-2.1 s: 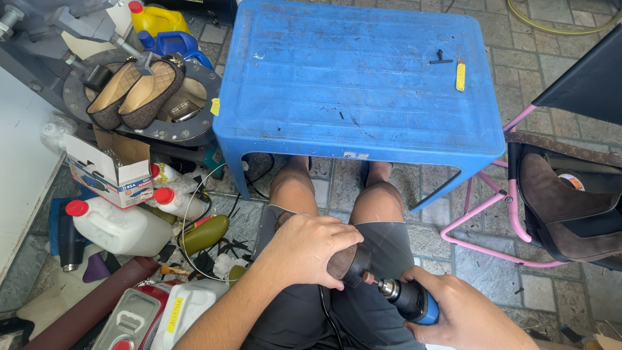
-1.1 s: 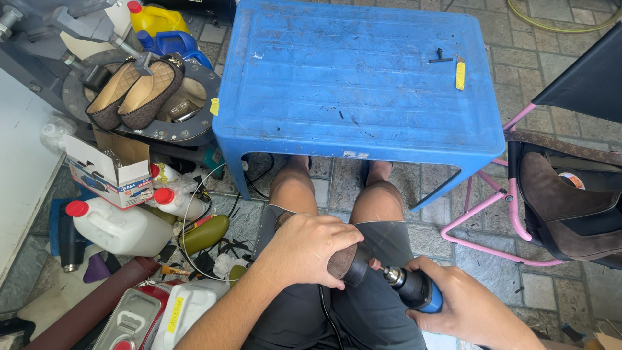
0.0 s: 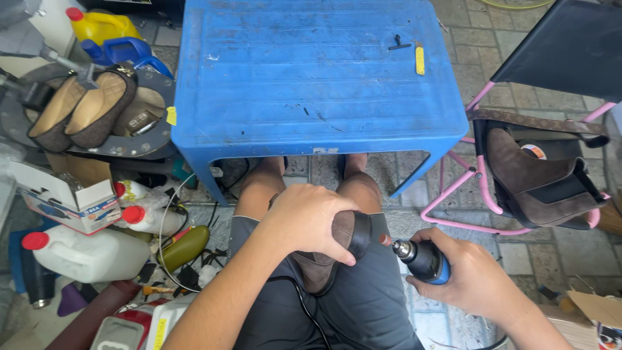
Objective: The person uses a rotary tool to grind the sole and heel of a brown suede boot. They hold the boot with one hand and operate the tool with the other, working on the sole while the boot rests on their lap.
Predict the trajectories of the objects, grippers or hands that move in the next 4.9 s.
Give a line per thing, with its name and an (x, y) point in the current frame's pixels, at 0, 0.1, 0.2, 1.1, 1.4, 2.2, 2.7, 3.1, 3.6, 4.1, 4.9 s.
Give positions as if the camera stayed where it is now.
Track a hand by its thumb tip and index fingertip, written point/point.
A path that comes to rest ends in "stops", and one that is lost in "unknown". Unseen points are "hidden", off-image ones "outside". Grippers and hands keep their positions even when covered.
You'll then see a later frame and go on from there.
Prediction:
brown suede ankle boot: (335, 243) (340, 239) (341, 239) (341, 235) (339, 231) (316, 272) (322, 270) (315, 262) (341, 210) (357, 232) (356, 229)
blue and black rotary tool: (426, 261) (427, 256) (426, 255) (418, 258) (419, 263) (418, 272) (424, 269) (429, 266) (439, 265) (437, 271) (432, 267)
left hand: (348, 265)/(353, 212) (351, 266)/(355, 213) (352, 266)/(356, 213) (351, 265)/(355, 209) (351, 262)/(353, 206) (359, 261)/(357, 205) (351, 261)/(351, 201) (349, 247)/(361, 192) (365, 245)/(395, 203) (364, 256)/(393, 203) (365, 255)/(392, 205)
right hand: (408, 282)/(411, 237) (412, 278)/(413, 232) (413, 277)/(413, 231) (404, 280)/(404, 237) (408, 287)/(403, 243) (400, 288)/(394, 256) (406, 282)/(403, 251) (408, 280)/(415, 251) (419, 281)/(434, 241) (421, 286)/(433, 246) (413, 281)/(427, 242)

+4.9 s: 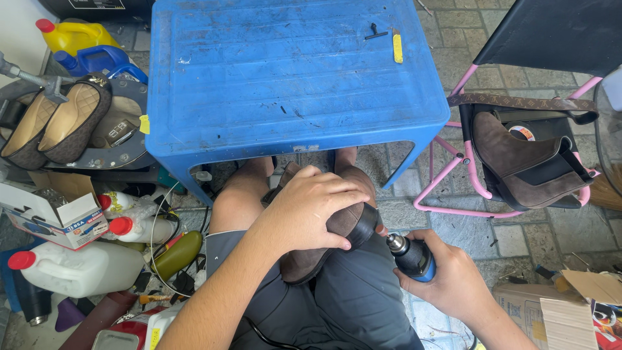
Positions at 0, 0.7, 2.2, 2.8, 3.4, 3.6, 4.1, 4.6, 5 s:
brown suede ankle boot: (333, 227) (332, 227) (331, 225) (330, 223) (330, 223) (329, 223) (329, 224) (332, 216) (318, 198)
blue and black rotary tool: (414, 259) (410, 262) (411, 256) (412, 255) (405, 261) (405, 261) (404, 262) (422, 254) (429, 258)
left hand: (344, 253)/(367, 200) (344, 252)/(366, 200) (343, 249)/(365, 198) (341, 248)/(364, 198) (341, 248)/(365, 197) (341, 249)/(364, 198) (341, 248)/(364, 198) (351, 237)/(333, 154) (333, 241)/(289, 172)
right hand: (395, 274)/(408, 234) (394, 278)/(403, 238) (391, 275)/(401, 235) (392, 274)/(402, 234) (388, 279)/(395, 238) (387, 279)/(395, 238) (385, 281)/(392, 240) (404, 272)/(411, 237) (408, 268)/(415, 235)

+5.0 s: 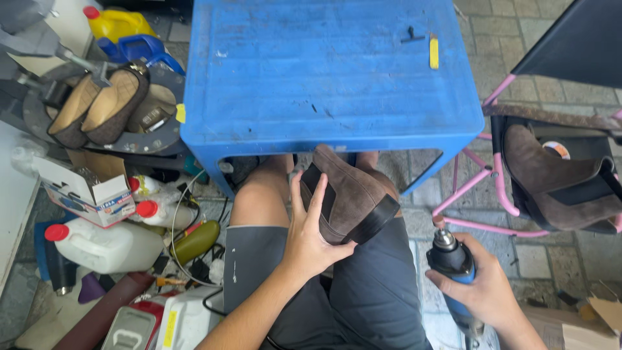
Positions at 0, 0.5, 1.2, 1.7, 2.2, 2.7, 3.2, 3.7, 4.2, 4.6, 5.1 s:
brown suede ankle boot: (346, 198) (273, 179) (242, 191) stops
blue and black rotary tool: (454, 270) (411, 253) (336, 229) (334, 230) (333, 231) (328, 235) (325, 240) (328, 233) (322, 244) stops
left hand: (357, 243)/(320, 170) (283, 230)/(258, 151) (265, 236)/(221, 174) (271, 229)/(226, 175) (268, 216)/(225, 178) stops
right hand: (430, 278)/(440, 245) (390, 268)/(394, 231) (322, 245)/(329, 211) (321, 247)/(327, 214) (319, 247)/(327, 214) (315, 252)/(322, 221) (313, 256)/(320, 224) (313, 252)/(320, 221) (310, 260)/(317, 228) stops

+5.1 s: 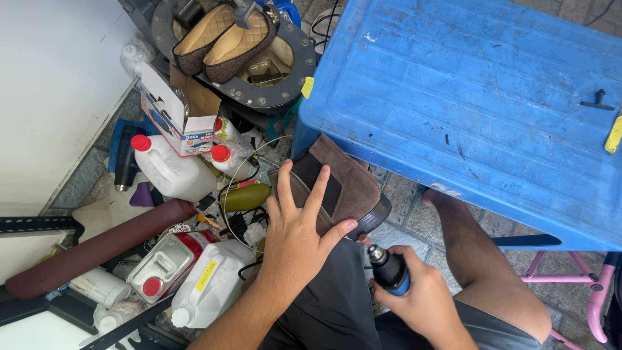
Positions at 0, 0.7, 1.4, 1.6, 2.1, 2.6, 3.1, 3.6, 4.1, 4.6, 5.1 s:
blue and black rotary tool: (391, 270) (391, 270) (416, 260) (413, 259) (412, 258) (409, 262) (413, 261) (411, 259) (407, 262) (416, 257) (410, 258)
right hand: (371, 286)/(387, 251) (373, 283)/(389, 248) (394, 268)/(400, 245) (393, 267)/(398, 243) (391, 267)/(395, 243) (389, 273)/(396, 247) (391, 271)/(396, 247) (391, 268)/(395, 244) (386, 278)/(395, 249) (395, 270)/(405, 242) (390, 271)/(399, 244)

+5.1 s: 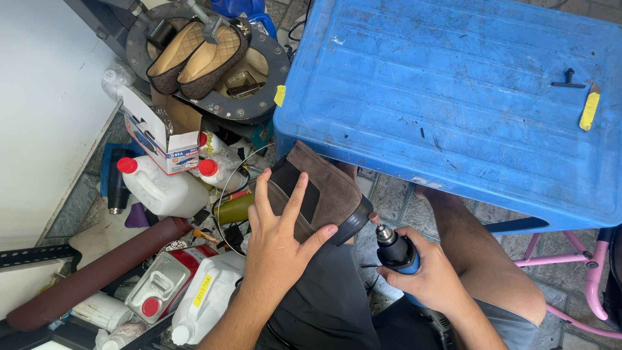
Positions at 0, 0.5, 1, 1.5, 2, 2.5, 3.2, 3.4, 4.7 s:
blue and black rotary tool: (398, 258) (395, 259) (399, 258) (383, 264) (398, 257) (387, 262) (393, 259) (393, 259) (378, 271)
right hand: (379, 273)/(387, 245) (376, 275)/(383, 245) (377, 268)/(384, 244) (368, 285)/(373, 250) (377, 270)/(385, 244) (370, 281)/(376, 248) (375, 276)/(384, 243) (375, 275)/(386, 244) (364, 289)/(372, 250)

